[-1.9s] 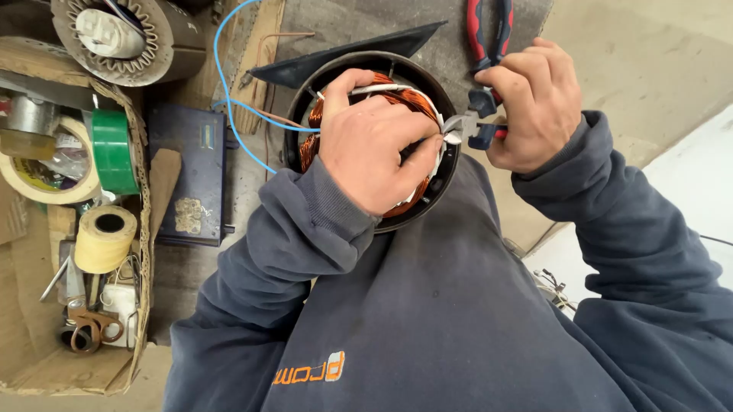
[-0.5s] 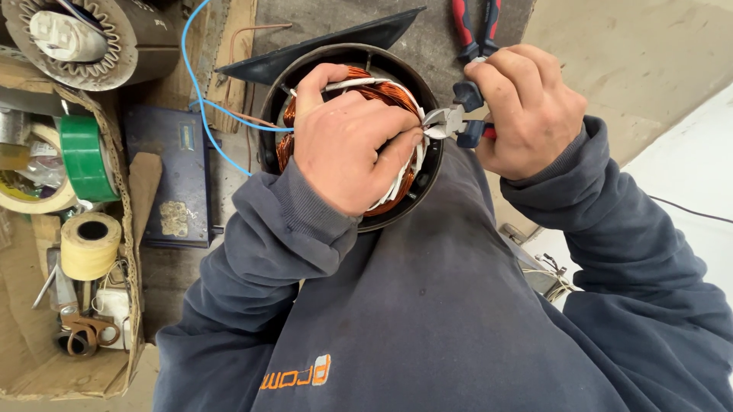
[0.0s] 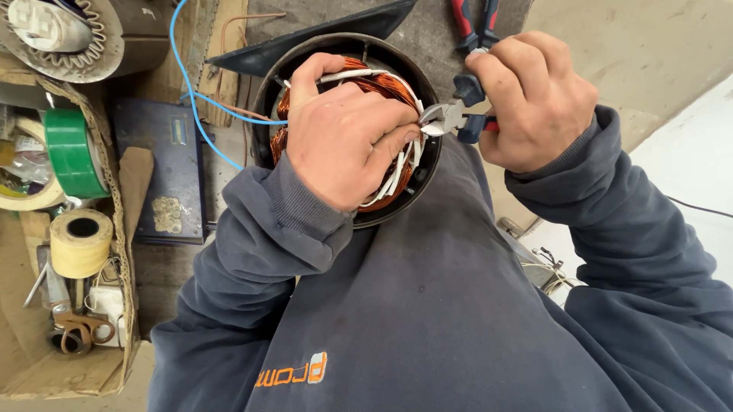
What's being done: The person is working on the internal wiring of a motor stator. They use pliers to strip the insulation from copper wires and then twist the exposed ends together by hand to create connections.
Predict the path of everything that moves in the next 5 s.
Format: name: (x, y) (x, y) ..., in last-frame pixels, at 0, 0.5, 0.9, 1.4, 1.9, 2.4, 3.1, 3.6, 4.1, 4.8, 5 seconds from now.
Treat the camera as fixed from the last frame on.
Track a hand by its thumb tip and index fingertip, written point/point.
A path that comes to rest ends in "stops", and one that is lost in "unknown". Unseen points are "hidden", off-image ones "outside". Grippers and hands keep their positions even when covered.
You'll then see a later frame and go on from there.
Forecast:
motor stator with copper windings: (346, 129) (346, 131) (346, 129) (347, 131) (347, 131) (342, 133) (330, 132) (332, 137) (334, 139) (341, 114) (340, 112)
red and navy diagonal cutting pliers: (479, 109) (480, 109) (480, 109) (481, 108) (480, 104) (469, 100) (477, 96) (481, 86) (491, 55) (437, 24) (437, 24)
left hand: (416, 129)/(411, 126) (416, 129)/(410, 126) (414, 128)/(410, 128) (416, 129)/(410, 128) (416, 128)/(408, 128) (408, 136)/(406, 130) (406, 131)/(397, 136) (406, 132)/(395, 140) (410, 153)/(408, 143) (407, 144)/(400, 121) (407, 140)/(398, 121)
right hand: (504, 102)/(479, 58) (508, 105)/(482, 56) (510, 104)/(479, 58) (508, 91)/(483, 48) (490, 89)/(481, 53) (442, 85)/(460, 62) (434, 95)/(452, 72) (439, 99)/(450, 73) (473, 89)/(477, 67) (471, 80)/(478, 55) (426, 128)/(419, 101)

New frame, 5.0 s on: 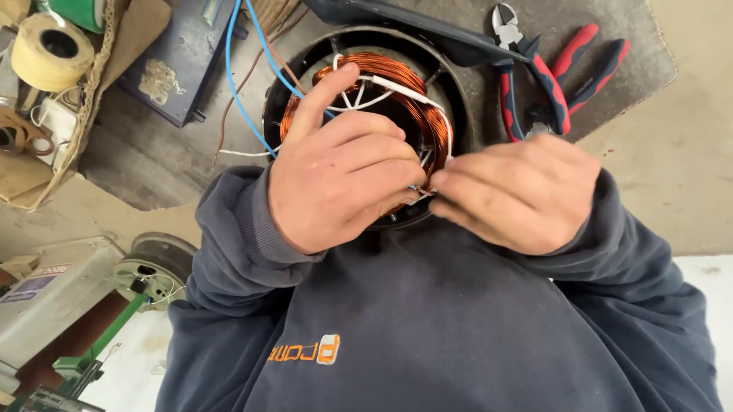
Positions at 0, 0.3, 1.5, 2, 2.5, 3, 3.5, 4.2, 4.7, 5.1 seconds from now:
left hand: (411, 192)/(414, 174) (404, 187)/(403, 174) (364, 188)/(364, 170) (362, 190)/(368, 164) (376, 200)/(382, 177) (376, 191)/(385, 176) (374, 186)/(386, 169) (375, 191)/(379, 172) (372, 192)/(369, 170) (370, 190)/(362, 164)
right hand: (436, 192)/(444, 173) (429, 181)/(432, 170) (400, 205)/(390, 199) (386, 195)/(395, 187) (398, 212)/(404, 185) (399, 201)/(407, 187) (393, 200)/(399, 179) (390, 198)/(401, 188) (386, 195)/(397, 185) (384, 198)/(392, 177)

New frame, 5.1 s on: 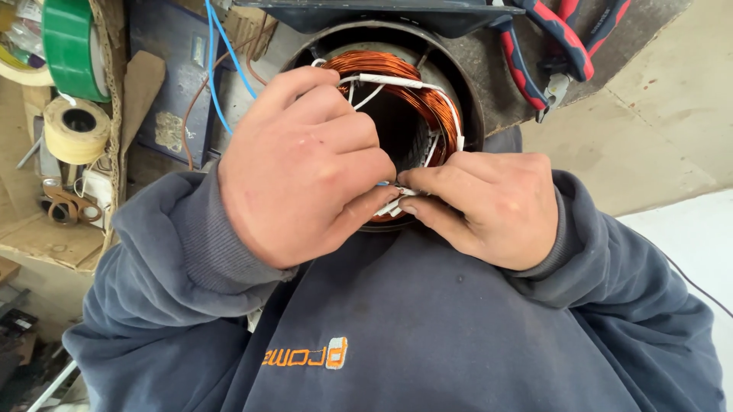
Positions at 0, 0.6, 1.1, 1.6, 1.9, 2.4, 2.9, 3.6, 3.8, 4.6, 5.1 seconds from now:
motor stator with copper windings: (376, 126) (374, 125) (372, 126) (377, 124) (377, 121) (384, 119) (386, 115) (384, 106) (382, 107) (384, 106) (377, 115)
left hand: (389, 198)/(375, 174) (388, 193)/(370, 176) (387, 199)/(377, 183) (389, 202)/(383, 184) (388, 203)/(384, 185) (381, 199)/(388, 186) (363, 190)/(385, 184) (371, 185)/(395, 173) (377, 181)/(401, 165) (378, 180)/(400, 167) (365, 183)/(374, 172)
right hand: (407, 201)/(410, 178) (409, 201)/(411, 184) (417, 201)/(416, 182) (405, 203)/(411, 184) (411, 201)/(410, 189) (425, 209)/(419, 182) (410, 212)/(406, 189) (412, 208)/(414, 183) (417, 203)/(417, 180) (423, 204)/(427, 180) (414, 198)/(422, 181)

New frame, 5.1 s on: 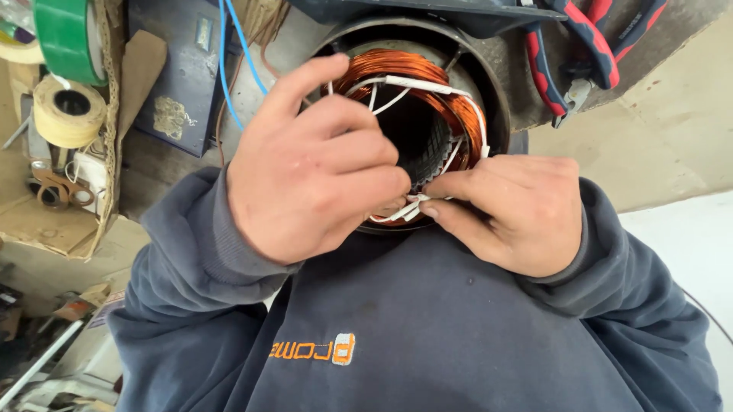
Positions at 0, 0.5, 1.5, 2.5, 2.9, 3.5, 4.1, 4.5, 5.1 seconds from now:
motor stator with copper windings: (400, 124) (389, 136) (390, 139) (405, 133) (400, 133) (391, 130) (387, 130) (377, 132) (380, 127)
left hand: (382, 194)/(393, 184) (404, 201)/(378, 183) (399, 204)/(400, 188) (427, 208)/(446, 184) (442, 188)/(447, 161) (447, 192)/(442, 178) (439, 184)/(442, 177) (437, 184)/(434, 172) (424, 181)/(414, 188)
right hand: (428, 208)/(439, 192) (431, 202)/(436, 187) (428, 206)/(433, 189) (484, 206)/(480, 186) (508, 202)/(464, 186) (517, 199)/(518, 187) (503, 185)/(505, 169) (497, 180)/(466, 171) (466, 196)/(483, 186)

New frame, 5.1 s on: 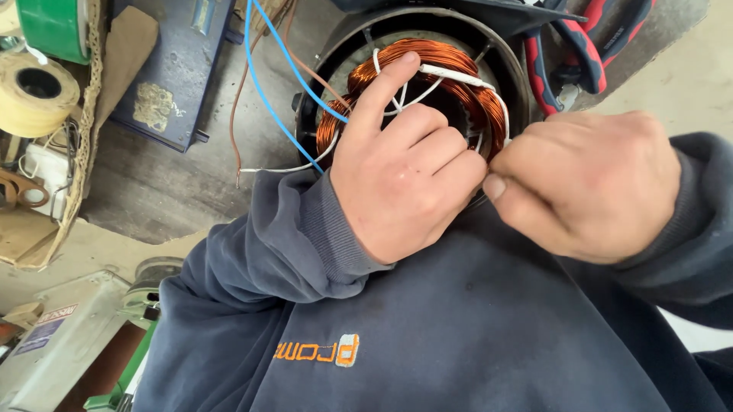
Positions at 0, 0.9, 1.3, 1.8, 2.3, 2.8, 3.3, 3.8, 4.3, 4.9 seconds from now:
motor stator with copper windings: (413, 113) (417, 112) (425, 96) (417, 96) (413, 102) (413, 99) (417, 101) (410, 107) (400, 128) (398, 133)
left hand: (457, 168)/(446, 175) (461, 171)/(467, 160) (461, 172)/(476, 159) (444, 167)/(455, 157) (430, 166)/(449, 153) (429, 163)/(452, 148) (430, 158)/(454, 143) (436, 173)/(442, 158) (438, 194)/(438, 175) (441, 193)/(435, 176)
right hand: (496, 183)/(511, 173) (544, 156)/(508, 140) (516, 199)/(526, 175) (489, 191)/(500, 166) (456, 186)/(466, 165) (461, 181)/(465, 167) (455, 180)/(462, 159) (463, 186)/(473, 172) (502, 184)/(504, 166) (470, 191)/(461, 179)

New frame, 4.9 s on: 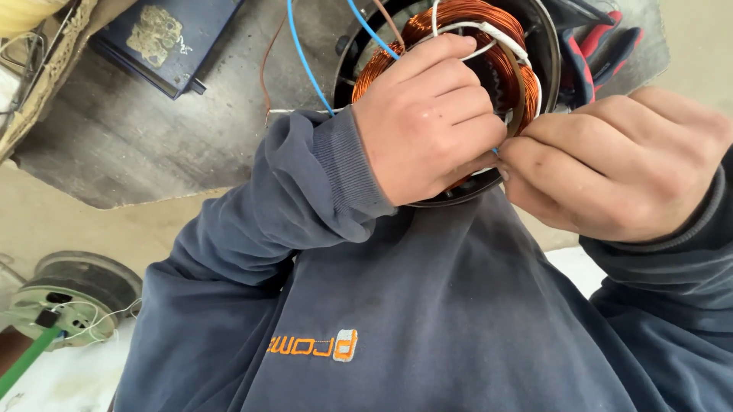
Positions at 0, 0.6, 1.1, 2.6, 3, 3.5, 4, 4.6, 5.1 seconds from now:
motor stator with copper windings: (447, 87) (449, 86) (434, 89) (449, 121) (451, 143) (503, 123) (494, 120) (522, 122) (490, 91)
left hand: (478, 156)/(478, 135) (476, 148)/(478, 134) (490, 160)/(477, 138) (487, 166)/(487, 147) (477, 172)/(473, 159) (492, 153)/(497, 136) (486, 154)/(489, 133) (510, 159)/(535, 138) (503, 151)/(556, 133)
right hand: (516, 150)/(514, 132) (500, 144)/(522, 151) (515, 149)/(527, 154) (524, 159)/(510, 151) (484, 174)/(496, 176) (504, 194)/(524, 198) (496, 188)/(515, 198) (511, 194)/(531, 196) (519, 178)/(523, 177)

